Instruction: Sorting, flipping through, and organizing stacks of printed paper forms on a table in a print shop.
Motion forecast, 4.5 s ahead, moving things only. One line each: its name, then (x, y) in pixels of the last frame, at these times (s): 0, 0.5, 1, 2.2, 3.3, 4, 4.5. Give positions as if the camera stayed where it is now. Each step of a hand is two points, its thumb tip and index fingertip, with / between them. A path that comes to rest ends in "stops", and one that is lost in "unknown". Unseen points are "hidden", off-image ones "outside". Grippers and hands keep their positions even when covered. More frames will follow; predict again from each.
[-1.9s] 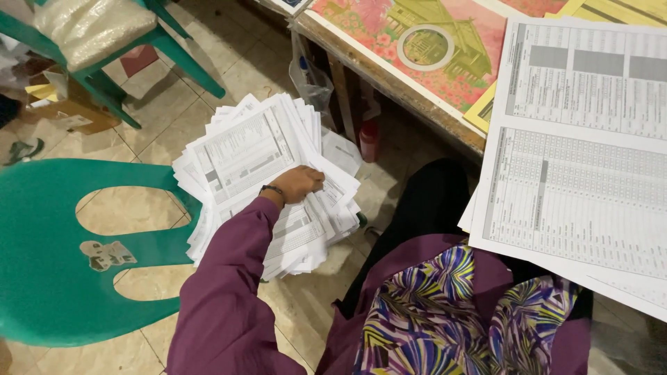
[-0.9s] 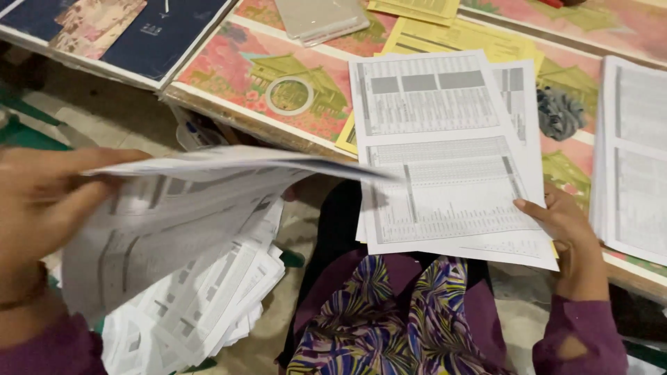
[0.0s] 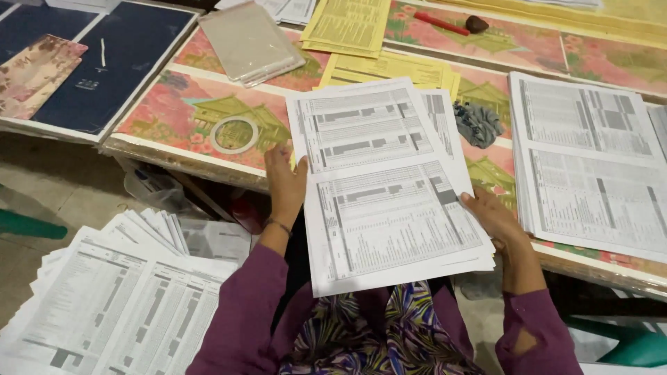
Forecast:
set of white printed forms: (401, 182) (393, 184) (444, 94) (427, 106) outside outside outside
white form with gray tables: (384, 185) (382, 185) (444, 94) (427, 106) outside outside outside
set of white printed forms: hidden hidden hidden outside outside outside (642, 159)
left hand: (305, 159)/(289, 154) (321, 213)/(320, 209) (342, 101)/(328, 75) (351, 139)/(343, 129) (391, 181)/(394, 175) (540, 252)/(570, 215) (538, 238)/(538, 237)
right hand: (456, 189)/(460, 196) (443, 205)/(441, 184) (504, 148)/(516, 127) (478, 184)/(477, 175) outside outside (553, 243)/(561, 228)

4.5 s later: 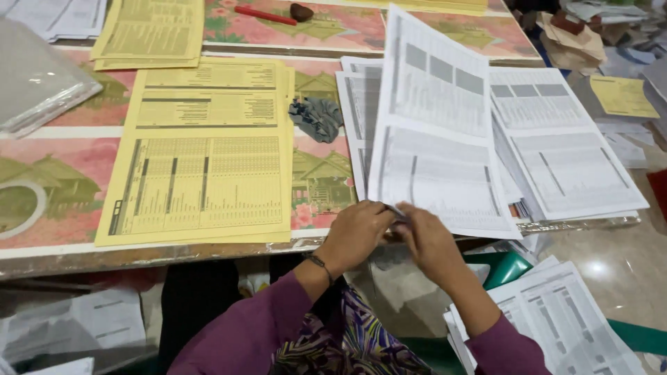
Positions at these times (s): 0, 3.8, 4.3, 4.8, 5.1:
set of white printed forms: (438, 135) hidden hidden (272, 177) (275, 228)
left hand: (388, 225)/(389, 223) outside outside outside outside

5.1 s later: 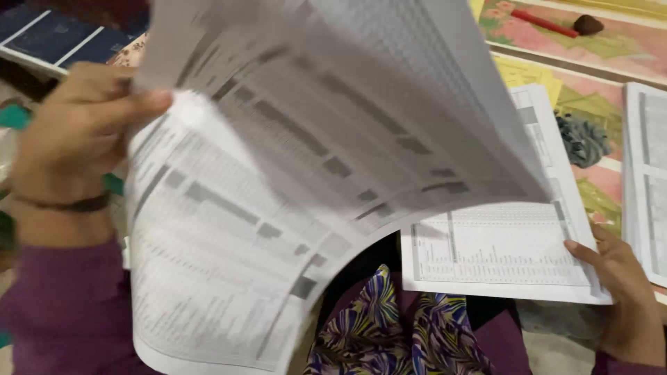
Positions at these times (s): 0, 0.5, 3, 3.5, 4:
set of white printed forms: (500, 229) (503, 194) hidden hidden (485, 188)
white form with gray tables: (302, 167) (479, 199) hidden hidden (480, 188)
pack of clear plastic sleeves: (338, 48) (338, 48) outside outside outside
left hand: (167, 103)/(178, 99) (399, 168)/(402, 170) outside (220, 108)/(219, 103) (332, 184)/(343, 204)
right hand: (566, 243)/(567, 226) (584, 226)/(579, 219) unknown

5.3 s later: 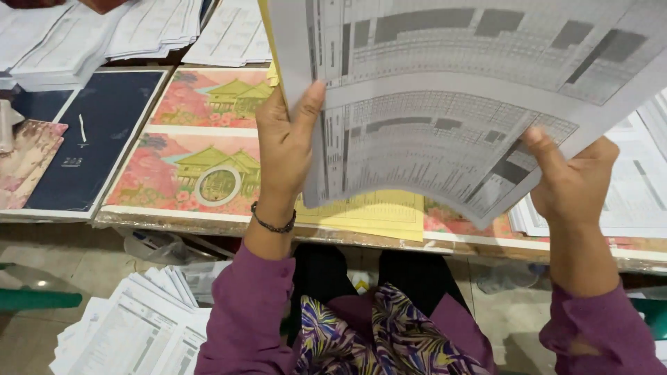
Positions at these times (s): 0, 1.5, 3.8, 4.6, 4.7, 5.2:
set of white printed forms: (448, 89) outside outside outside stops
white form with gray tables: (448, 89) outside outside outside stops
left hand: (316, 90)/(320, 67) (401, 203)/(399, 199) (358, 204)/(347, 207) (386, 210)/(385, 206) (385, 209)/(383, 206) (380, 208)/(379, 205)
right hand: (528, 128)/(537, 106) outside (648, 345)/(657, 336) outside (664, 258)/outside (605, 271)/(626, 250)

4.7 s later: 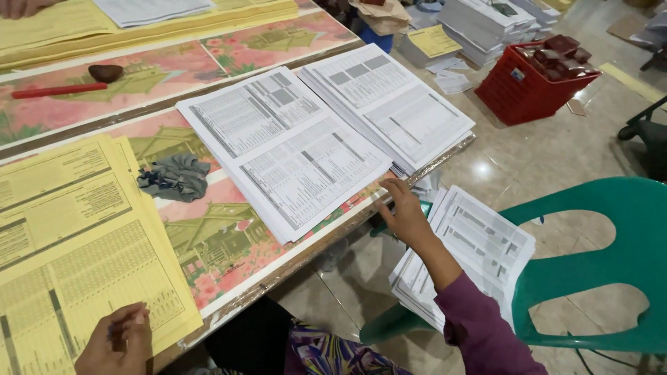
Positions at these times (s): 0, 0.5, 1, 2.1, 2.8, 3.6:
white forms with gray blocks: (388, 102) (388, 102) (388, 102) (387, 118) (314, 155) (185, 214)
yellow form with tables: (83, 255) (83, 255) (83, 255) (83, 255) (83, 255) (98, 313)
left hand: (143, 317)/(144, 309) (137, 319)/(138, 312) (138, 313)/(144, 307) (300, 248)/(296, 236) (285, 250)/(289, 240) outside
right hand: (378, 202)/(381, 183) (360, 230)/(361, 207) (406, 178)/(411, 155) (393, 186)/(384, 183) (308, 242)/(299, 229) (212, 287)/(166, 292)

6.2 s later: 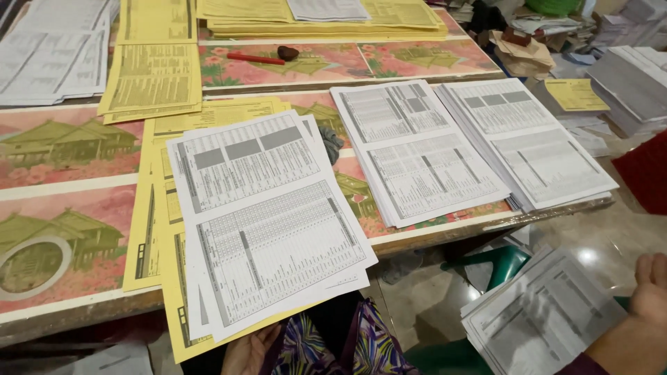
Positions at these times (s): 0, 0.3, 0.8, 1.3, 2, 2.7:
white forms with gray blocks: (269, 219) (268, 216) (272, 217) (272, 217) (238, 154) (226, 151)
yellow form with tables: (193, 271) (184, 271) (186, 271) (186, 271) (177, 263) (174, 266)
creased yellow cover form: hidden (638, 204) (606, 204) (501, 141) hidden hidden
left hand: (253, 316)/(254, 303) (252, 314)/(257, 305) (289, 341)/(296, 337) (261, 344)/(281, 323) (230, 296)/(219, 272) (224, 301)/(211, 277)
right hand: (649, 262)/(646, 253) (651, 257)/(646, 245) (571, 231)/(632, 228) (508, 230)/(548, 200) (361, 347)/(321, 314) (394, 280)/(397, 266)

